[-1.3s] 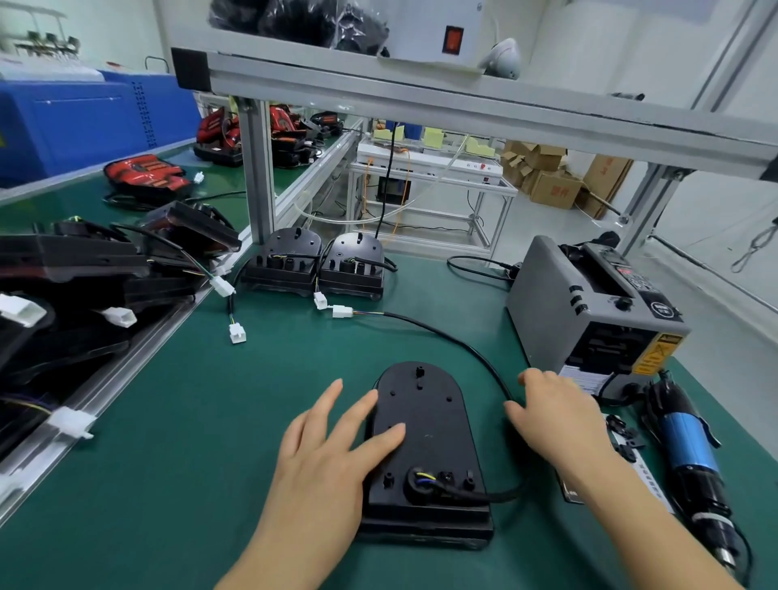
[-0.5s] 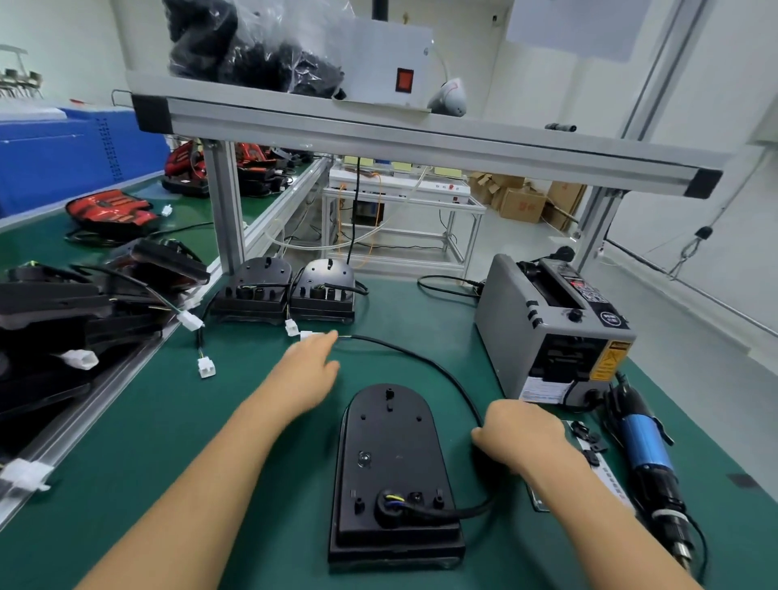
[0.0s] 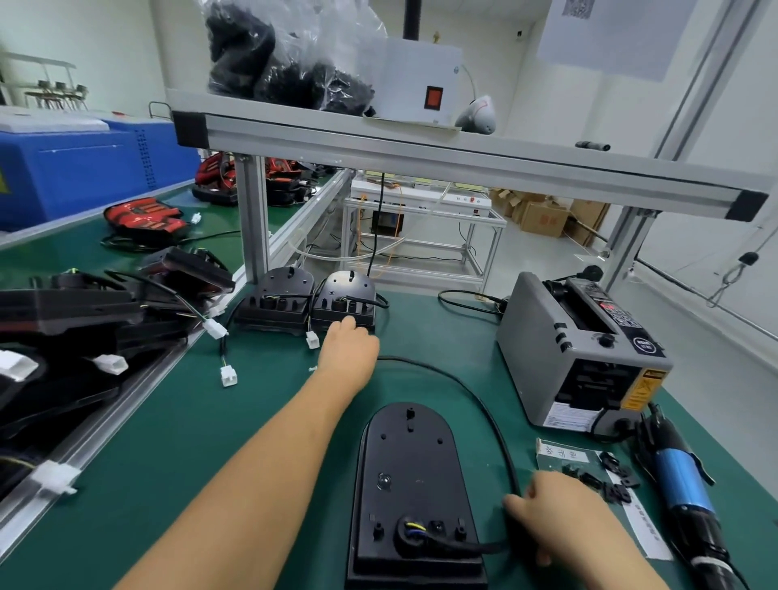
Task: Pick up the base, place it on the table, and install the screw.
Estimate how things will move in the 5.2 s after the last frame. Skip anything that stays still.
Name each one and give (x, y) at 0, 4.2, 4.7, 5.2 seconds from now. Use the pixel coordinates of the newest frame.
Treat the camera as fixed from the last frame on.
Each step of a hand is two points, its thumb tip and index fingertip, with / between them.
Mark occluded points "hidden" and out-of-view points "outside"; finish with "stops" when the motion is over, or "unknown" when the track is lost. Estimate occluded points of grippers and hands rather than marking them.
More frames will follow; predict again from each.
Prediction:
black base with cable and white connector: (344, 299) (344, 299) (348, 299) (358, 308)

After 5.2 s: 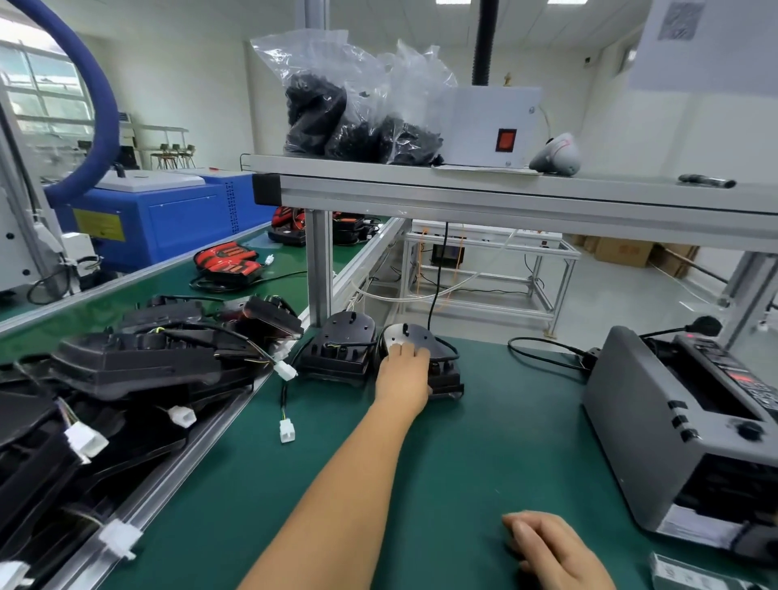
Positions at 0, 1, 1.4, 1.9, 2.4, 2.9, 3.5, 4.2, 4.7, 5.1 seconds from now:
black base with cable and white connector: (421, 359) (483, 544) (486, 588) outside outside stops
left hand: (425, 384)/(418, 353) outside/(500, 524) outside outside outside outside outside outside outside outside
right hand: (508, 529)/(499, 536) (543, 581)/(525, 576) outside outside outside outside outside outside outside outside

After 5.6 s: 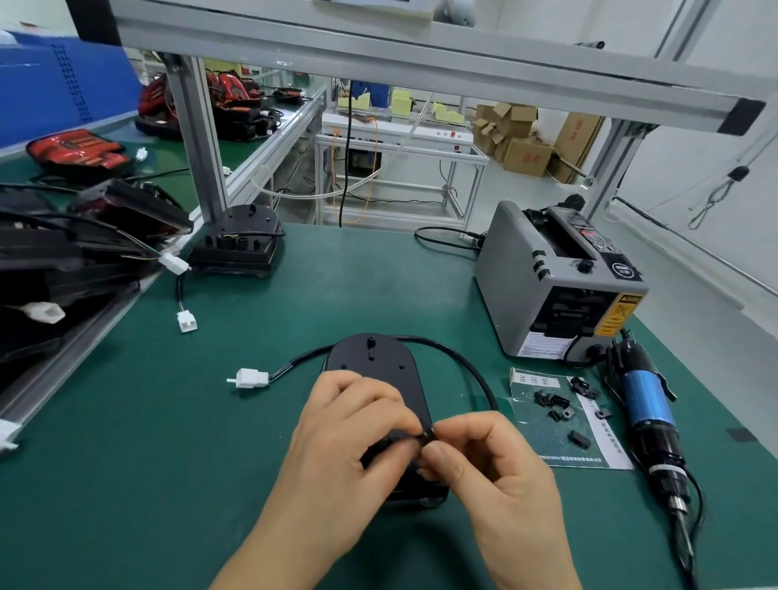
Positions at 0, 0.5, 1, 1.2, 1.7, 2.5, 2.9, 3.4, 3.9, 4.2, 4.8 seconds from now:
small black cable clamp: (427, 435) (421, 445) (417, 454) (411, 451) (407, 446) (406, 445) (407, 444) (410, 451) (408, 450) (407, 449) (409, 443)
left hand: (419, 430)/(415, 436) (406, 444)/(402, 450) (379, 420)/(392, 422) (398, 447)/(403, 447) (392, 447)/(395, 451) (398, 453)/(402, 457) (424, 462)/(426, 443) (411, 464)/(404, 453) (405, 454)/(399, 459) (414, 463)/(403, 446) (415, 465)/(410, 441)
right hand: (425, 461)/(429, 436) (420, 446)/(406, 423) (416, 468)/(418, 443) (406, 468)/(410, 436) (390, 462)/(421, 470) (409, 428)/(413, 459) (402, 429)/(416, 454) (404, 431)/(411, 446) (398, 434)/(410, 452) (403, 429)/(416, 448) (536, 380)/(529, 385)

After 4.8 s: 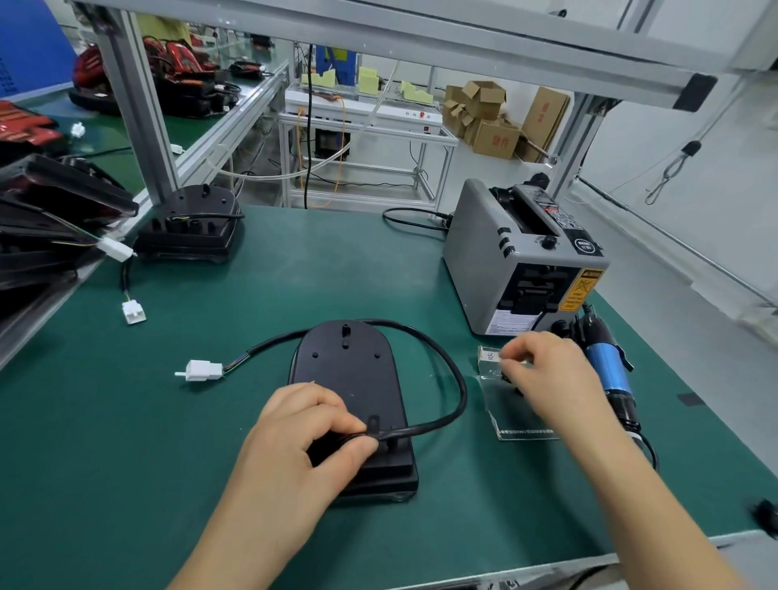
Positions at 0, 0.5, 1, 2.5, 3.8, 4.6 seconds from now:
small black cable clamp: (373, 427) (373, 425) (373, 425) (373, 430) (363, 446) (364, 452)
small black screw: hidden hidden hidden (373, 420) (370, 437) (368, 444)
left hand: (379, 450)/(375, 425) (378, 449)/(375, 424) (376, 448)/(373, 425) (376, 443)/(365, 447) (352, 450)/(354, 448) (353, 456)/(353, 456)
right hand: (503, 357)/(496, 362) (501, 358)/(509, 358) (501, 360)/(506, 363) (377, 423)/(370, 416) (367, 440)/(370, 435) (353, 443)/(359, 430)

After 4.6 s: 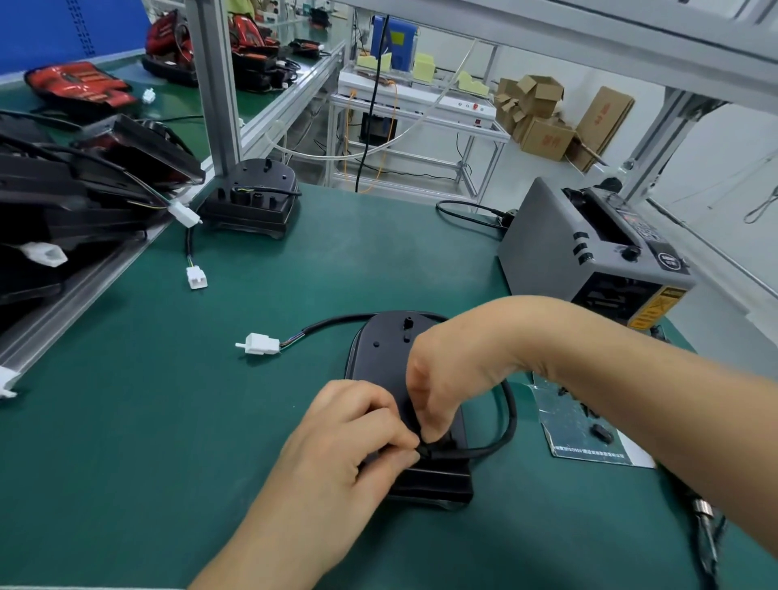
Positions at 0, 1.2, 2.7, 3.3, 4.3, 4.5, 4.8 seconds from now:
blue and black electric screwdriver: (683, 474) hidden (723, 424) (684, 266) hidden hidden hidden
left hand: (414, 452)/(414, 452) (390, 452)/(422, 437) (398, 453)/(419, 442) (387, 454)/(414, 443) (388, 456)/(414, 445) (386, 455)/(411, 443) (395, 456)/(420, 443)
right hand: (413, 439)/(417, 426) (414, 434)/(428, 425) (671, 399)/(695, 421) (663, 201)/(631, 213) (530, 203)/(523, 210) (510, 207)/(509, 211) (498, 208)/(496, 213)

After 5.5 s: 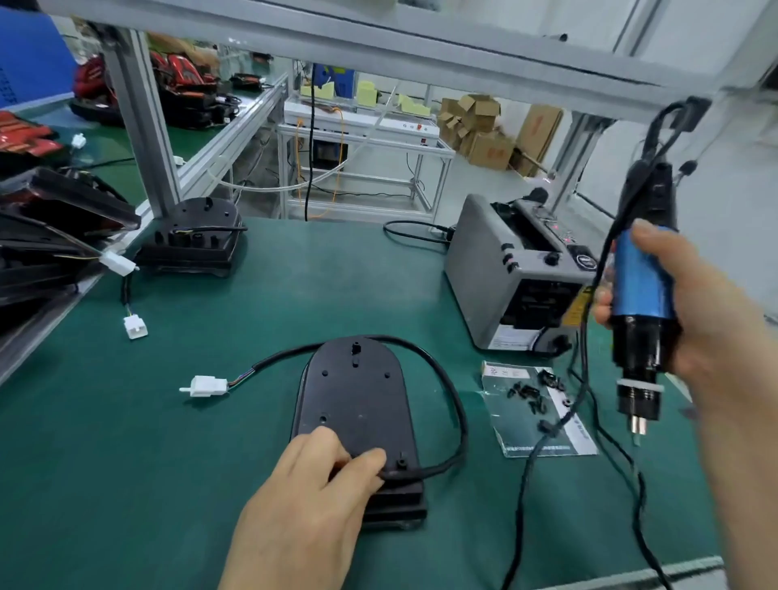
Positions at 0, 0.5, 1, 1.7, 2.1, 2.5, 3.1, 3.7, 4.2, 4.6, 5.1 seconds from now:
blue and black electric screwdriver: (643, 286) (618, 387) (614, 390) (610, 392) (592, 392) stops
small piece of tape: hidden hidden hidden hidden hidden hidden (472, 338) (322, 416) (324, 418) (323, 418) (329, 414)
left hand: (370, 469)/(388, 451) (383, 463)/(387, 449) (387, 462)/(388, 447) (384, 462)/(388, 447) (384, 463)/(388, 449) (390, 468)/(388, 458) (382, 480)/(395, 467) (298, 400)/(309, 360) (299, 400)/(306, 358) (299, 399)/(306, 360) (312, 395)/(308, 355)
right hand: (630, 222)/(608, 251) (582, 351)/(600, 368) (578, 354)/(602, 374) (586, 345)/(623, 339) (546, 302)/(549, 311) (547, 302)/(555, 312) (475, 332)/(475, 343) (321, 406)/(328, 413) (319, 409)/(329, 419) (320, 407)/(333, 418) (333, 399)/(337, 396)

